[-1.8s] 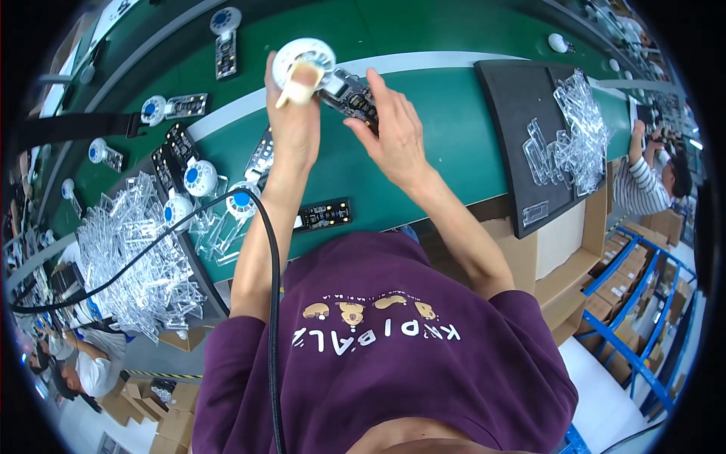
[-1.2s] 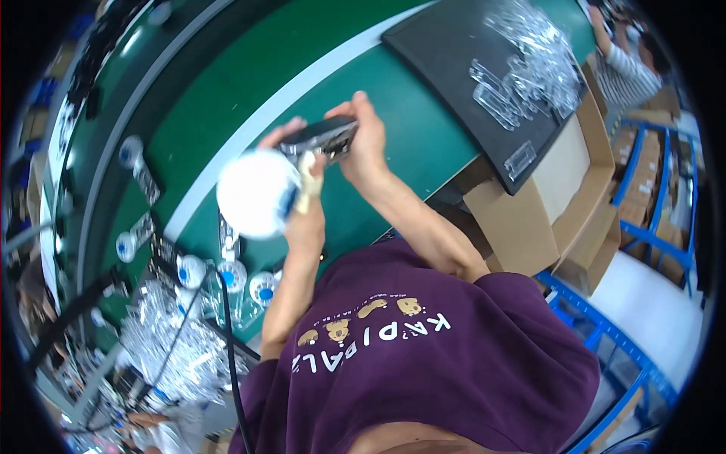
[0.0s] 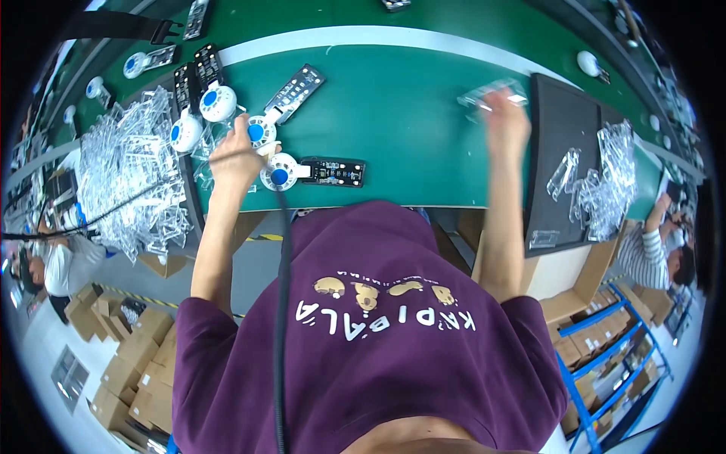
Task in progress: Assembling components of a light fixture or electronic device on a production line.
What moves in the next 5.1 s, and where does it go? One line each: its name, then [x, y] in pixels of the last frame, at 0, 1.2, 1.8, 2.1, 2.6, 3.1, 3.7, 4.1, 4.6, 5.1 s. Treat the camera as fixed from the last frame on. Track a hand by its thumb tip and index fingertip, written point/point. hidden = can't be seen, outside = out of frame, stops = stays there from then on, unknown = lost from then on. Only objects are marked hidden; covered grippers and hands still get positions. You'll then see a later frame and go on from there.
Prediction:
white handheld fan with black circuit handle: [279, 110] [382, 36] [372, 53] [411, 87] outside outside stops
white handheld fan with black circuit handle: [593, 67] [593, 67] [593, 67] [593, 67] [593, 67] [579, 45] [563, 49] [411, 13] [545, 112] [457, 57]
clear plastic cover: [492, 100] [393, 46] [400, 67] [451, 93] [418, 11] hidden hidden hidden hidden hidden
clear plastic cover: hidden [565, 171] [565, 171] [565, 171] [583, 162] [553, 160] [459, 48] [411, 48] [477, 101] hidden
left hand: [275, 148]/[248, 120] [356, 17]/[355, 6] [380, 46]/[386, 45] [457, 84]/[438, 54] outside [510, 11]/outside outside [391, 24]/[389, 19] [498, 111]/[481, 69] outside
right hand: [506, 98]/[502, 90] [393, 62]/[401, 32] [403, 79]/[412, 42] [490, 80]/[462, 73] [564, 149]/[563, 145] [562, 176]/[561, 158] [445, 65]/[479, 36] [409, 68]/[426, 31] [510, 76]/[478, 76] [573, 167]/[577, 165]

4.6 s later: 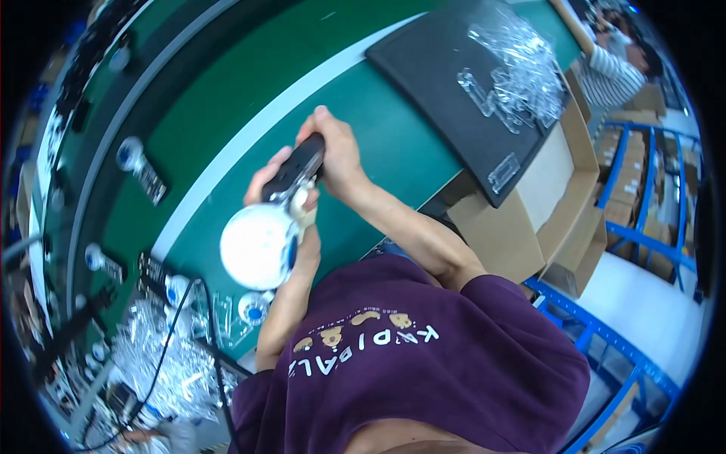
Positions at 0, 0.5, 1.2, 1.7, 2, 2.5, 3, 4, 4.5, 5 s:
white handheld fan with black circuit handle: [278, 210] [169, 238] [107, 259] stops
white handheld fan with black circuit handle: [259, 306] [259, 306] [245, 324] [210, 324] [183, 275] [237, 54] [143, 176] stops
white handheld fan with black circuit handle: [167, 317] [167, 317] [167, 317] [167, 317] [167, 317] [164, 306] [175, 299] [234, 206] stops
white handheld fan with black circuit handle: [167, 280] [167, 280] [167, 280] [167, 280] [167, 280] [167, 280] [168, 287] [312, 180] [320, 181] [288, 166]
clear plastic cover: [474, 91] [471, 79] [267, 299] [246, 285] [227, 222] [266, 42] hidden hidden hidden hidden
left hand: [312, 176]/[273, 152] [209, 98]/[201, 103] [248, 299]/[241, 297] [229, 266]/[227, 254] [207, 223]/[191, 212] [167, 311]/[150, 324] [187, 314]/[168, 321] unknown
right hand: [319, 104]/[300, 132] [471, 87]/[473, 80] [283, 294]/[254, 285] [258, 271]/[228, 254] [237, 161]/[230, 173] [278, 20]/[289, 22] [166, 264]/[157, 282] [342, 181]/[334, 159] [347, 185]/[341, 161] [313, 184]/[312, 156]

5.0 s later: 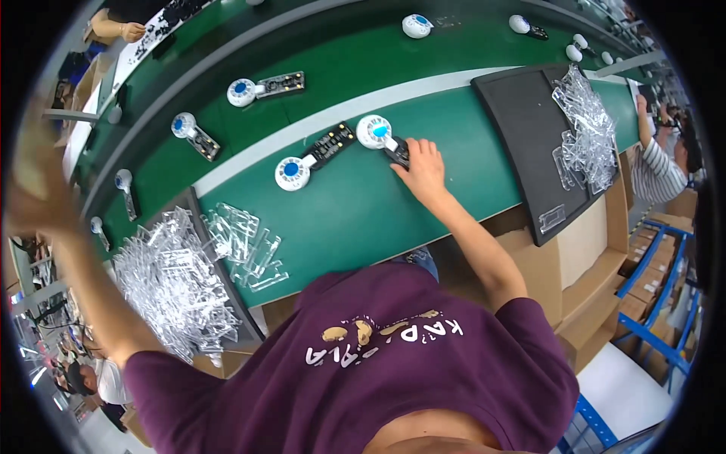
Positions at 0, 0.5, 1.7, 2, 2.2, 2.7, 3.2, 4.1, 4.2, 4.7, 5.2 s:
white handheld fan with black circuit handle: [314, 157] [324, 157] [377, 99] [427, 88] [416, 88] [383, 94] [367, 74] [231, 115] stops
white handheld fan with black circuit handle: [387, 141] [412, 164] stops
white handheld fan with black circuit handle: [431, 25] [431, 25] [431, 25] [431, 25] [431, 25] [431, 25] [431, 25] [374, 34] [403, 42] [467, 128] [450, 129]
clear plastic cover: hidden [569, 162] [544, 134] [464, 92] [437, 95] [415, 98] [387, 73] hidden hidden hidden hidden
clear plastic cover: hidden hidden hidden hidden hidden hidden hidden hidden [555, 100] [525, 111] [513, 125]
left hand: [104, 144]/[95, 119] [331, 173]/[306, 151] [353, 75]/[345, 77] [403, 62]/[387, 67] [407, 65]/[386, 70] [390, 90]/[379, 84] [319, 97]/[293, 89] [317, 16]/[298, 20] [354, 20]/[335, 23] [446, 81]/[453, 92] [422, 84]/[430, 90]
right hand: [396, 167]/[405, 143] [516, 152]/[517, 144] [542, 146]/[537, 122] [461, 118]/[463, 84] [428, 116]/[431, 81] [413, 104]/[414, 82] [408, 54]/[400, 68] [556, 104]/[557, 94] [550, 102]/[551, 91] [542, 122]/[541, 118] [513, 137]/[522, 125]

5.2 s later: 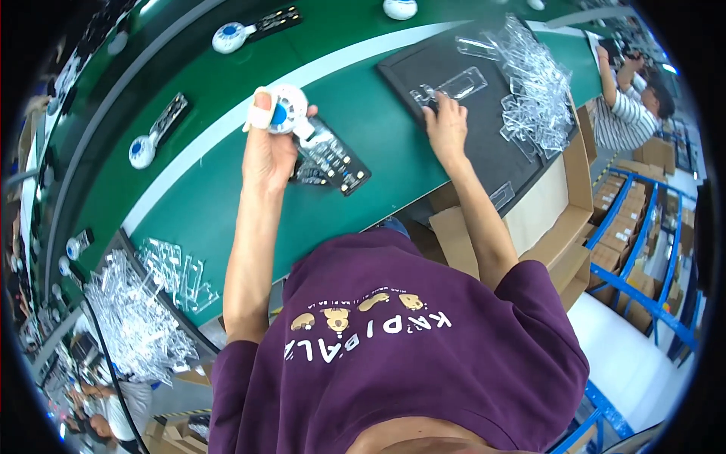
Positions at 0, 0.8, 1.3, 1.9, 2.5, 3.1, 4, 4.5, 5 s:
white handheld fan with black circuit handle: [311, 136] [231, 125] [178, 158] [132, 141] [82, 198] stops
white handheld fan with black circuit handle: [256, 30] [256, 30] [256, 30] [256, 30] [161, 108] [261, 97] [236, 116] [156, 138] [116, 160]
white handheld fan with black circuit handle: [399, 7] [399, 7] [399, 7] [399, 7] [399, 7] [399, 7] [399, 7] [399, 7] [182, 101]
white handheld fan with plain black handle: outside outside outside outside outside outside outside outside [274, 94]
clear plastic cover: [425, 96] [278, 119] [250, 132] [177, 133] hidden hidden hidden hidden hidden
clear plastic cover: [462, 84] [462, 84] [462, 84] [462, 84] [462, 90] [454, 95] [247, 117] [180, 134] hidden
left hand: [261, 93]/[287, 89] [242, 90]/[240, 91] [222, 119]/[233, 109] [147, 126]/[148, 128] [137, 97]/[138, 107] [203, 65]/[212, 63] [222, 100]/[235, 89] [147, 126]/[154, 126] [199, 111]/[169, 119]
right hand: [428, 111]/[437, 94] [286, 131]/[290, 93] [256, 149]/[249, 103] [245, 88]/[250, 94] [455, 95]/[468, 97] [459, 105]/[443, 83] [260, 115]/[254, 80] [199, 86]/[210, 83] [285, 92]/[279, 77]

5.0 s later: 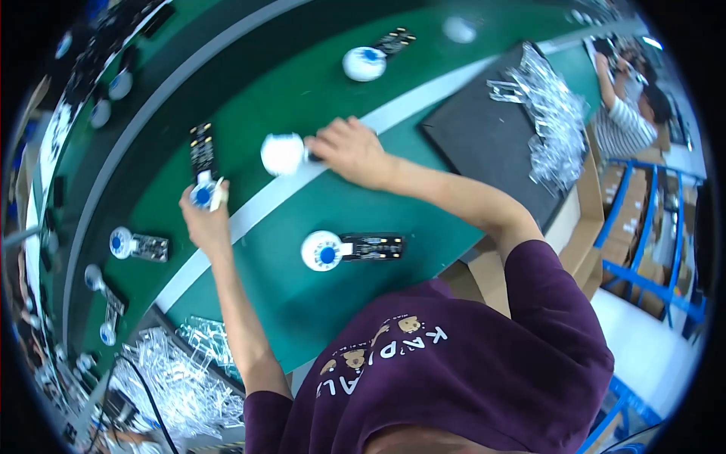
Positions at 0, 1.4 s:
white handheld fan with black circuit handle: [204, 170] [296, 157]
white handheld fan with plain black handle: [304, 153] [361, 225]
clear plastic cover: [506, 91] [317, 171]
left hand: [228, 182]/[191, 190] [251, 153]/[251, 127]
right hand: [326, 159]/[319, 143] [321, 179]/[324, 134]

